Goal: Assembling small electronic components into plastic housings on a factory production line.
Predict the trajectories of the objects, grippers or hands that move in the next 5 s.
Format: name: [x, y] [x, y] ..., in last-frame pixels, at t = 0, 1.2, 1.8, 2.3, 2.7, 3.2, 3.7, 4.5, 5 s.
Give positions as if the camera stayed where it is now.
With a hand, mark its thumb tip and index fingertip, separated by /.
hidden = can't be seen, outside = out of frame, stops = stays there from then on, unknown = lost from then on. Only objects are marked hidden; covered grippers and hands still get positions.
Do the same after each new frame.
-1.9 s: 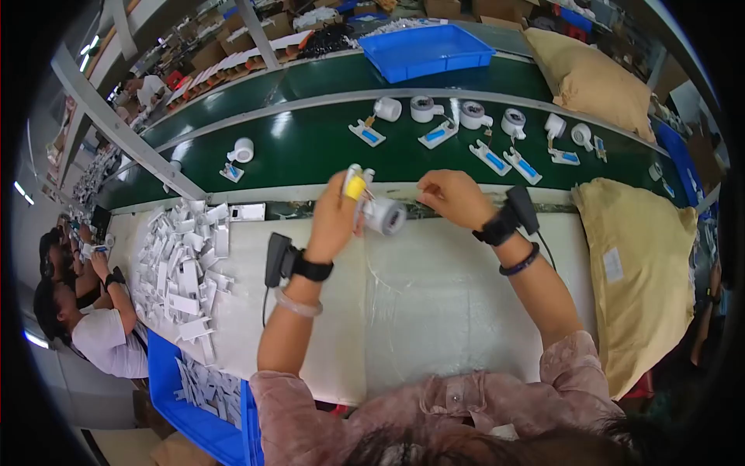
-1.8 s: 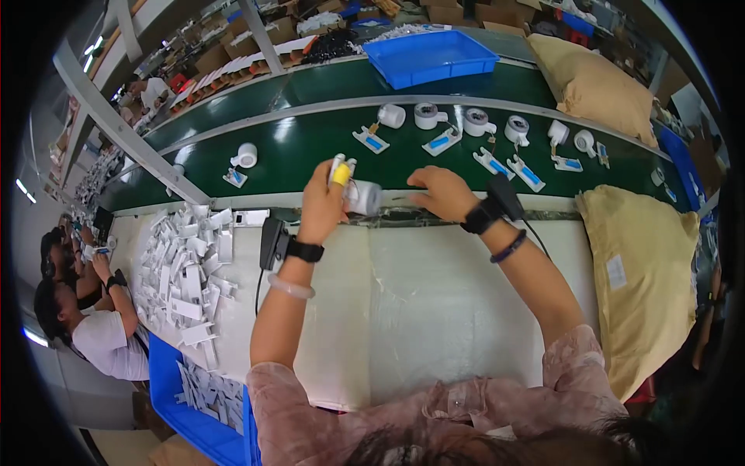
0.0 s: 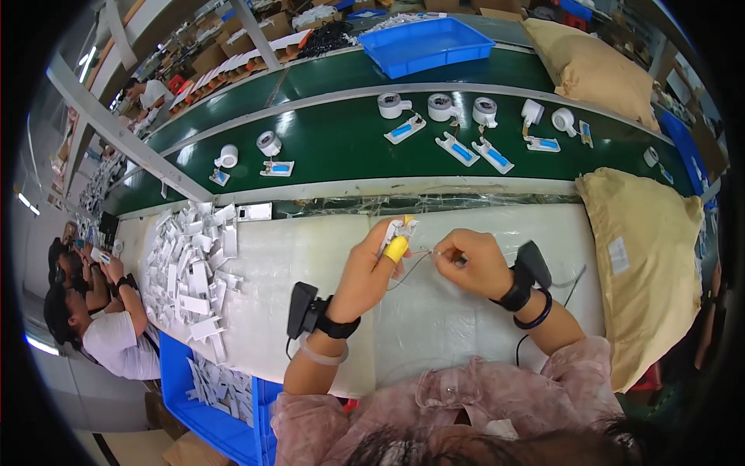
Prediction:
white mini fan assembly with wired handle: [399, 240] [459, 259] [486, 255] [496, 254] [498, 253] [383, 142] [350, 126] stops
white mini fan assembly with wired handle: [397, 113] [397, 113] [397, 113] [397, 113] [397, 113] [397, 113] [376, 114] [488, 257] [495, 241]
left hand: [398, 247]/[407, 224] [447, 281]/[453, 256] [471, 274]/[468, 250] [481, 273]/[477, 249] [476, 266]/[480, 249] [344, 140]/[334, 122] [388, 139]/[386, 130] [450, 265]/[454, 248] [487, 243]/[485, 230]
right hand: [437, 265]/[437, 262] [466, 269]/[465, 264] [482, 269]/[483, 263] [492, 269]/[493, 263] [491, 268]/[494, 261] [448, 179]/[446, 163] [454, 217]/[448, 197] [491, 266]/[484, 269] [518, 235]/[520, 231]

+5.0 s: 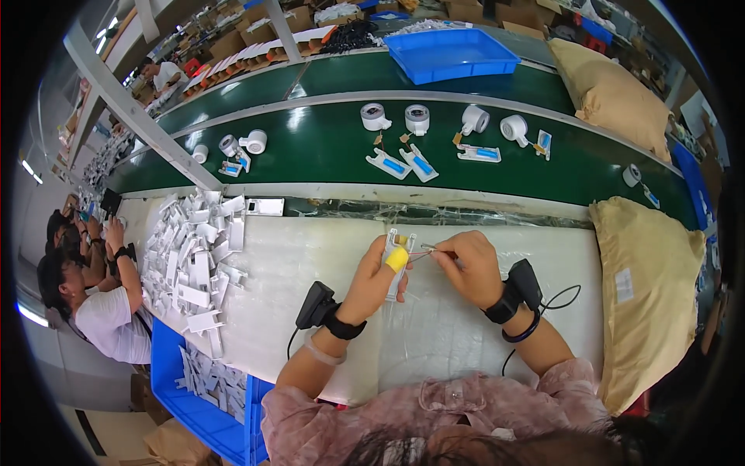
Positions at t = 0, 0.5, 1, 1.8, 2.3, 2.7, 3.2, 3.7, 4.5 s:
white mini fan assembly with wired handle: [402, 257] [419, 262] [424, 264] [428, 258] [423, 260] [378, 218] [294, 149] stops
white mini fan assembly with wired handle: [377, 125] [377, 125] [377, 125] [377, 125] [377, 125] [377, 125] [377, 125] [382, 146] [486, 250]
left hand: [401, 258]/[404, 244] [418, 274]/[424, 254] [425, 283]/[427, 263] [429, 277]/[433, 258] [428, 271]/[431, 263] [352, 204]/[360, 202] [335, 156]/[320, 157] [389, 167]/[388, 156] [422, 265]/[420, 241]
right hand: [441, 254]/[441, 249] [440, 271]/[440, 264] [443, 275]/[441, 269] [446, 272]/[444, 267] [444, 273]/[441, 269] [437, 247]/[436, 232] [430, 253]/[425, 244] [445, 257]/[441, 248] [456, 282]/[451, 277]

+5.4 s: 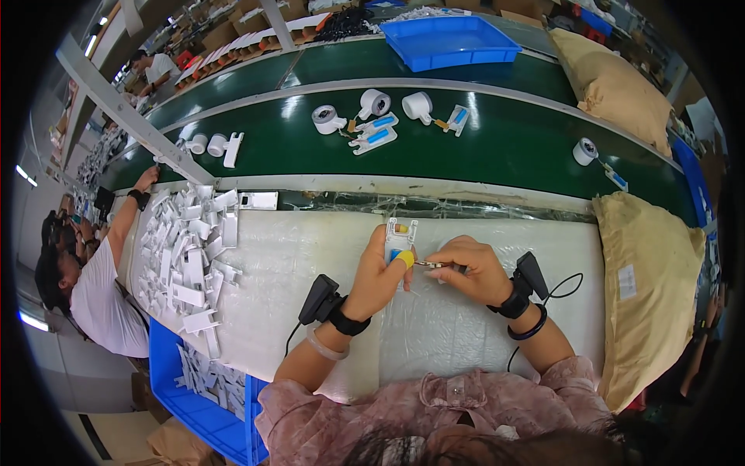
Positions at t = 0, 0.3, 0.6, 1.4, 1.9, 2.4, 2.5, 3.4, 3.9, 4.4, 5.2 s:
white mini fan assembly with wired handle: [407, 247] [405, 245] [410, 248] [416, 251] [412, 251] [409, 254] [405, 253] [408, 253] [413, 260] [410, 251] [401, 121]
left hand: [405, 259]/[406, 232] [404, 261]/[405, 234] [416, 268]/[419, 247] [418, 279]/[425, 251] [416, 279]/[424, 252] [417, 283]/[429, 255] [419, 283]/[427, 257] [422, 283]/[426, 261] [421, 274]/[427, 260] [414, 254]/[423, 249] [314, 136]/[297, 124]
right hand: [439, 270]/[432, 260] [441, 262]/[437, 251] [442, 259]/[442, 250] [438, 269]/[437, 263] [438, 268]/[438, 262] [441, 271]/[439, 266] [440, 271]/[439, 267] [439, 269]/[436, 266] [440, 270]/[437, 266] [433, 258]/[432, 252] [408, 155]/[401, 129]

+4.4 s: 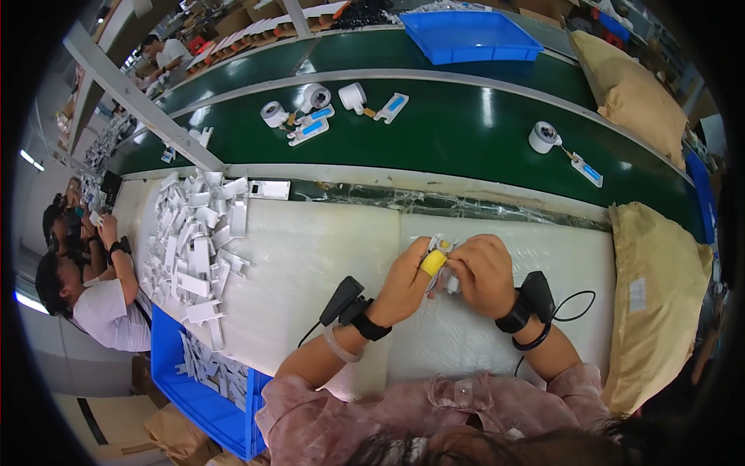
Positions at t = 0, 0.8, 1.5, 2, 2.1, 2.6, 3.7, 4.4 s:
white mini fan assembly with wired handle: [441, 261] [430, 114] stops
white mini fan assembly with wired handle: [279, 118] [279, 118] [297, 133] [409, 244] [433, 267] [442, 271] stops
white mini fan assembly with wired handle: [314, 100] [314, 100] [315, 116] [460, 243] [477, 266] [491, 273] stops
white mini fan assembly with wired handle: [361, 101] [361, 101] [339, 114] [503, 273] [517, 291] [546, 345] stops
white mini fan assembly with wired handle: [553, 144] [553, 144] [553, 144] [553, 144] [553, 144] [526, 139] [586, 307] [587, 320]
left hand: [435, 256]/[443, 252] [330, 125]/[312, 112] [348, 169]/[348, 152] [453, 351]/[470, 325] [455, 365]/[473, 343] [464, 336]/[476, 313] [529, 265]/[523, 281] [513, 274]/[520, 266]
right hand: [454, 262]/[455, 256] [429, 151]/[424, 123] [364, 158]/[352, 147] [487, 318]/[487, 303] [507, 303]/[504, 283] [544, 173]/[548, 157] [529, 278]/[531, 256] [543, 289]/[549, 280]

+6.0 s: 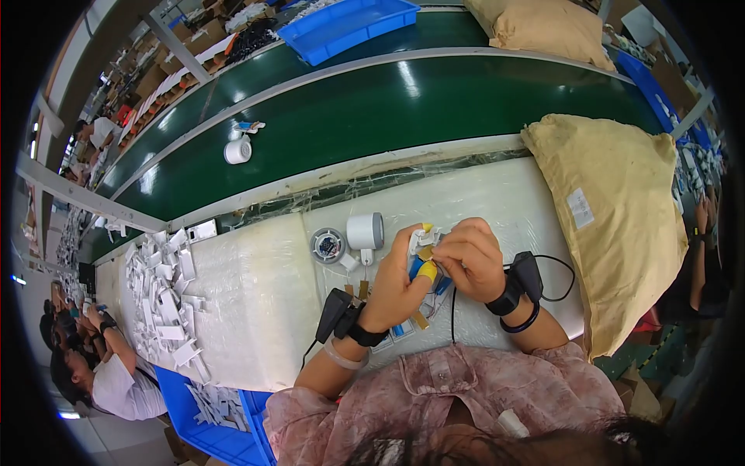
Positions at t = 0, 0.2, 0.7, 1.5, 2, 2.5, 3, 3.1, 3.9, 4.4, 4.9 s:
left hand: [418, 273]/[421, 230] [418, 273]/[421, 229] [421, 269]/[425, 230] [428, 263]/[425, 235] [429, 258]/[427, 231] [429, 256]/[429, 237] [434, 257]/[435, 234] [434, 256]/[435, 235] [433, 256]/[437, 236] [434, 260]/[436, 243] [433, 265]/[433, 240]

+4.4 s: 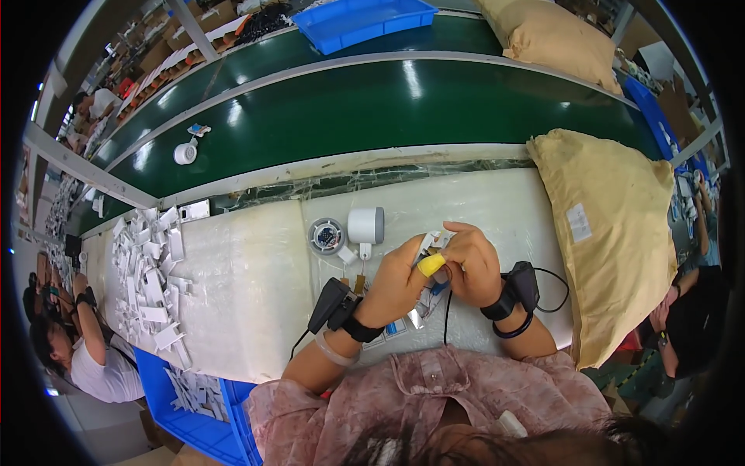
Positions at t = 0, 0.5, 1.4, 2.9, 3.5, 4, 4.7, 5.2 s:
white mini fan assembly with wired handle: [431, 292] [431, 292] [431, 292] [431, 292] [400, 271] [433, 261] [426, 261] [423, 253]
white mini fan assembly with wired handle: [435, 250] [435, 252] [433, 253] [392, 101] stops
left hand: [434, 261]/[437, 244] [433, 265]/[434, 240] [434, 267]/[431, 232] [189, 387]/[273, 263] [174, 412]/[270, 328] [421, 255]/[416, 212] [412, 258]/[414, 238] [408, 262]/[422, 231]
right hand: [440, 255]/[442, 255] [440, 259]/[445, 257] [441, 265]/[444, 258] [424, 152]/[424, 131] [419, 306]/[407, 305] [441, 253]/[439, 246] [459, 276]/[434, 272] [435, 273]/[447, 265]

